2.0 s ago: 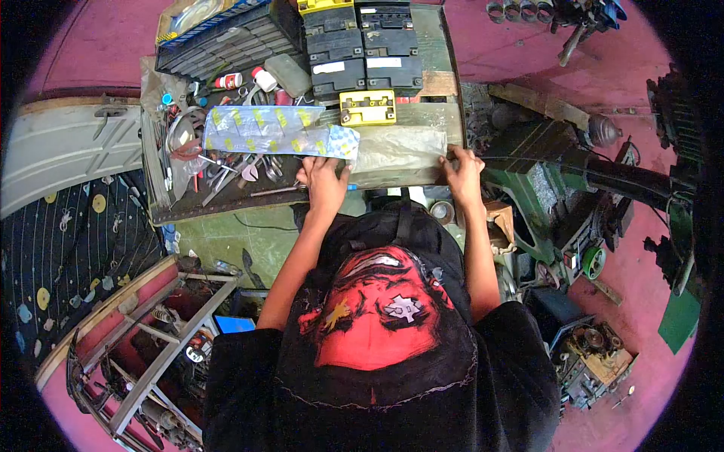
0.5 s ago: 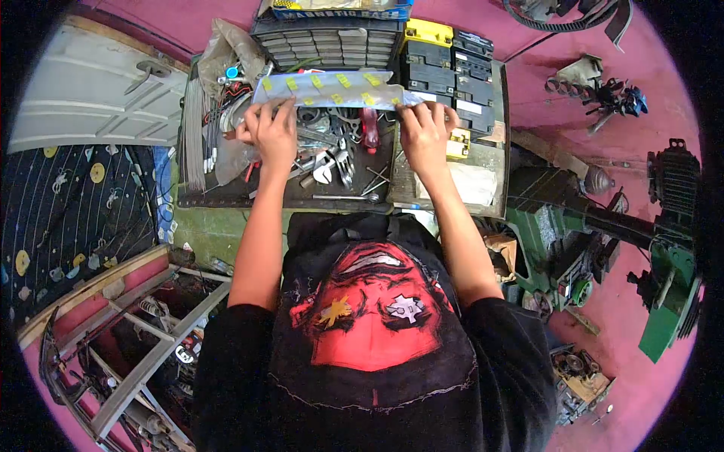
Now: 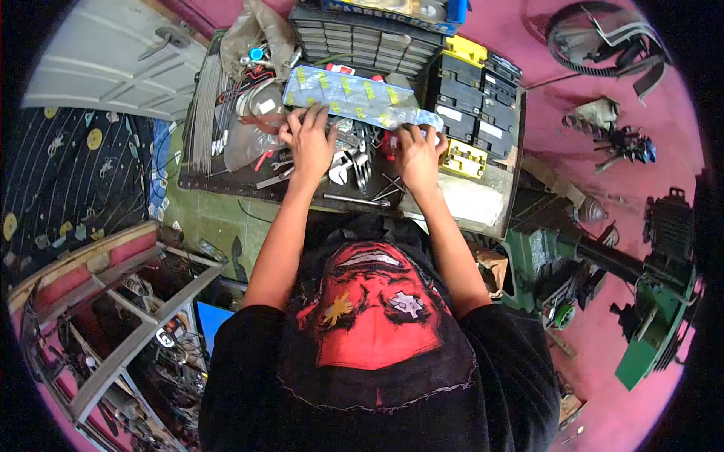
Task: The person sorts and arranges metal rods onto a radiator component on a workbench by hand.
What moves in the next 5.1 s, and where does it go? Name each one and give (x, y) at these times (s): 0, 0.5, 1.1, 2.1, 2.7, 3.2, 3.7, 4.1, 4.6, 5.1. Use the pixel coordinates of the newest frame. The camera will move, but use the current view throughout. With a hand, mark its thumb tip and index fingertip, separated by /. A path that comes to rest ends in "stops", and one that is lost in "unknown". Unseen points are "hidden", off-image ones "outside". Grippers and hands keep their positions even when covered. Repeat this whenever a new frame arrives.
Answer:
small bunch of thin metal rods: hidden hidden hidden hidden hidden hidden hidden (185, 94) (162, 104) (162, 98)
left hand: (335, 128)/(326, 109) (244, 184)/(236, 174) (193, 178)/(190, 171) (180, 171)/(183, 161) (197, 112)/(209, 109) (200, 109)/(209, 108) (199, 111)/(207, 111) (185, 108)/(193, 106) (156, 109)/(158, 104) (154, 103)/(156, 99)
right hand: (402, 147)/(400, 131) (372, 163)/(367, 146) (235, 172)/(231, 163) (217, 183)/(221, 176) (203, 137)/(208, 133) (201, 137)/(207, 136) (206, 139)/(211, 137) (204, 136)/(206, 130) (195, 137)/(196, 132) (190, 137)/(196, 136)

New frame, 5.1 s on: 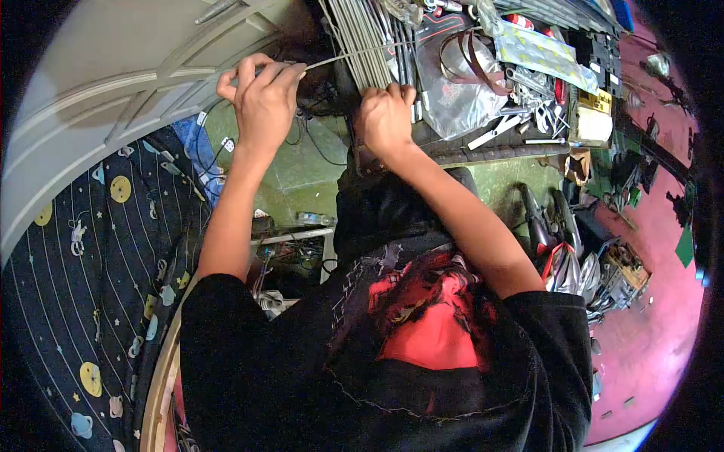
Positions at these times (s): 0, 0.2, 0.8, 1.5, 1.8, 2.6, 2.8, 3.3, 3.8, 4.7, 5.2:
small bunch of thin metal rods: (319, 64) (337, 57) (371, 88) (351, 67) (356, 63) (364, 48) (374, 67) (373, 81) (354, 62) (375, 57) (384, 53)
left hand: (297, 76)/(301, 68) (314, 66)/(320, 56) (348, 93)/(354, 83) (297, 88)/(300, 82) (301, 82)/(305, 77) (331, 55)/(337, 49) (351, 70)/(357, 64) (355, 84)/(358, 76) (320, 75)/(321, 69) (340, 72)/(353, 60) (351, 70)/(357, 64)
right hand: (368, 110)/(372, 106) (396, 104)/(397, 99) (411, 112)/(408, 105) (400, 111)/(401, 102) (402, 106)/(403, 103) (434, 114)/(431, 106) (418, 112)/(413, 102) (409, 105)/(402, 94) (411, 115)/(411, 109) (403, 117)/(406, 108) (401, 119)/(406, 109)

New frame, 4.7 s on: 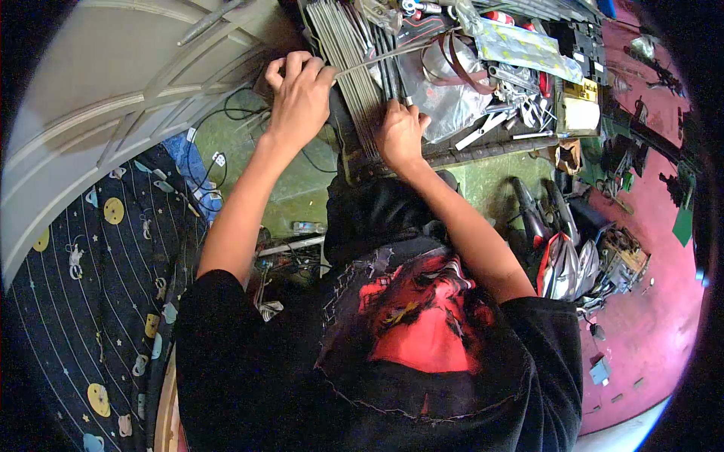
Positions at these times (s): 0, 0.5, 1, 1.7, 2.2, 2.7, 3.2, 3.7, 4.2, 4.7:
small bunch of thin metal rods: (356, 67) (364, 62) (362, 64) (351, 56) (350, 50) (366, 91) (364, 94) (362, 100) (339, 76) (348, 74)
left hand: (322, 85)/(335, 71) (333, 81)/(339, 75) (327, 78)/(334, 72) (321, 65)/(324, 59) (321, 60)/(323, 54) (346, 93)/(349, 86) (346, 98)/(344, 92) (344, 111)/(346, 103) (309, 96)/(308, 94) (319, 97)/(322, 94)
right hand: (388, 123)/(391, 115) (386, 126)/(391, 115) (387, 124)/(390, 115) (393, 120)/(394, 116) (430, 126)/(426, 118) (414, 115)/(407, 103) (402, 115)/(396, 104) (401, 112)/(395, 100) (395, 133)/(395, 126) (389, 140)/(391, 128)

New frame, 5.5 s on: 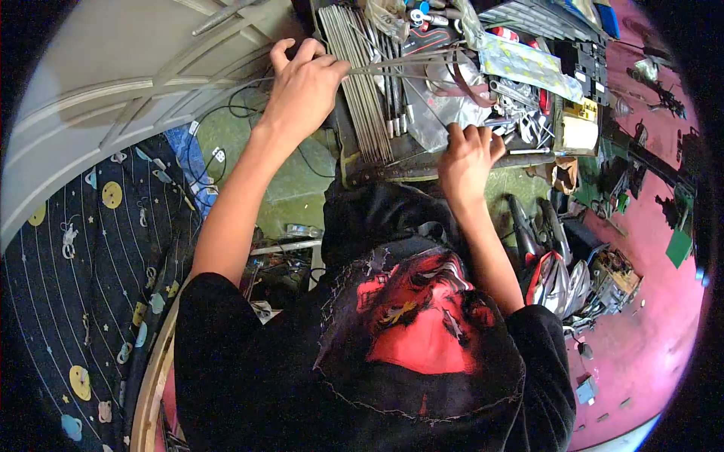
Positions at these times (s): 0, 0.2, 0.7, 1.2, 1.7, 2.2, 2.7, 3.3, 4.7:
small bunch of thin metal rods: (363, 70) (373, 76) (379, 99) (345, 89) (342, 75) (350, 71) (350, 62) (357, 91) (351, 71)
left hand: (340, 77)/(342, 72) (349, 81)/(352, 75) (352, 102)/(358, 95) (317, 103)/(316, 97) (312, 91)/(313, 84) (321, 85)/(321, 81) (320, 74)/(320, 70) (332, 97)/(336, 92) (318, 81)/(322, 79)
right hand: (455, 145)/(454, 130) (466, 153)/(463, 137) (436, 130)/(425, 114) (403, 116)/(410, 98) (388, 121)/(389, 114) (393, 123)/(391, 113) (431, 124)/(425, 113) (393, 110)/(383, 100) (434, 136)/(428, 123)

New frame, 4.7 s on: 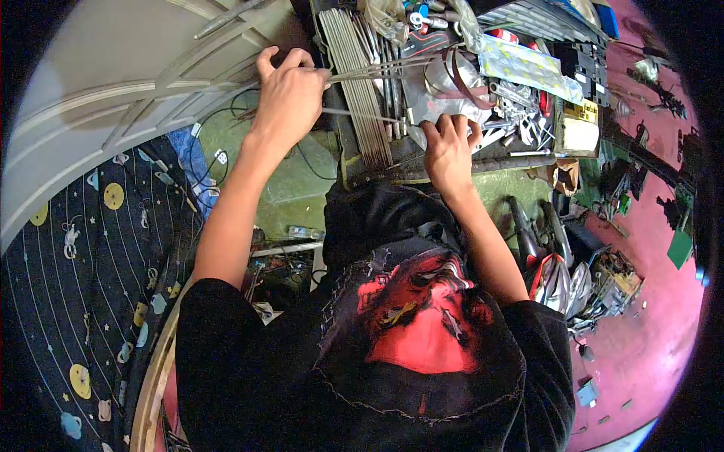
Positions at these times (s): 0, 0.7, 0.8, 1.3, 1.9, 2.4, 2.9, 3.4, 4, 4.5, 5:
small bunch of thin metal rods: (351, 75) (375, 106) (377, 106) (393, 113) (396, 128) (486, 162) (522, 182) (520, 193) (548, 184) (592, 164) (604, 160)
left hand: (318, 85)/(322, 83) (342, 115)/(351, 108) (347, 116)/(355, 109) (375, 118)/(377, 118) (405, 130)/(410, 124) (492, 169)/(492, 159) (499, 191)/(498, 184) (484, 198)/(483, 189) (517, 190)/(517, 183) (579, 169)/(577, 160) (599, 146)/(600, 143)
right hand: (434, 138)/(428, 125) (407, 130)/(398, 117) (411, 128)/(404, 116) (425, 134)/(418, 120) (438, 142)/(435, 123) (514, 171)/(511, 160) (548, 186)/(544, 177) (554, 200)/(551, 193) (574, 187)/(574, 181) (610, 180)/(610, 172) (619, 187)/(619, 180)

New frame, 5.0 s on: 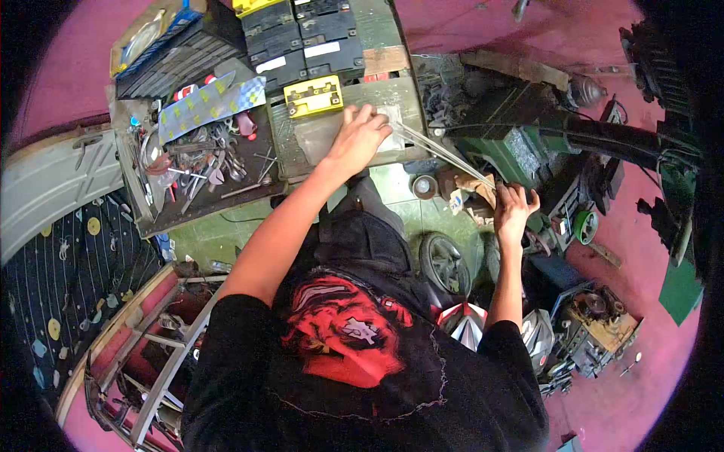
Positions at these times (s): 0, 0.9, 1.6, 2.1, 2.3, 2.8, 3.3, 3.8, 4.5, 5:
translucent plastic sleeve: (345, 138) (340, 139) (342, 137) (347, 136) (354, 133) (374, 134) (368, 131) (364, 136) stops
small bunch of thin metal rods: (449, 157) (456, 157) (448, 152) (445, 154) (444, 150) (395, 133) (379, 136) (364, 138) stops
left hand: (378, 137)/(387, 131) (378, 126)/(386, 122) (379, 124)/(388, 122) (384, 122)/(393, 120) (389, 125)/(399, 122) (415, 139)/(429, 135) (378, 134)/(380, 109) (373, 140)/(380, 126) (322, 171)/(319, 144) (221, 209)/(209, 199)
right hand: (500, 197)/(499, 184) (500, 190)/(499, 179) (495, 188)/(493, 175) (491, 183)/(487, 166) (486, 173)/(482, 157) (441, 146)/(432, 131) (422, 142)/(418, 138) (409, 137)/(406, 133) (442, 148)/(446, 131) (397, 121)/(393, 104)

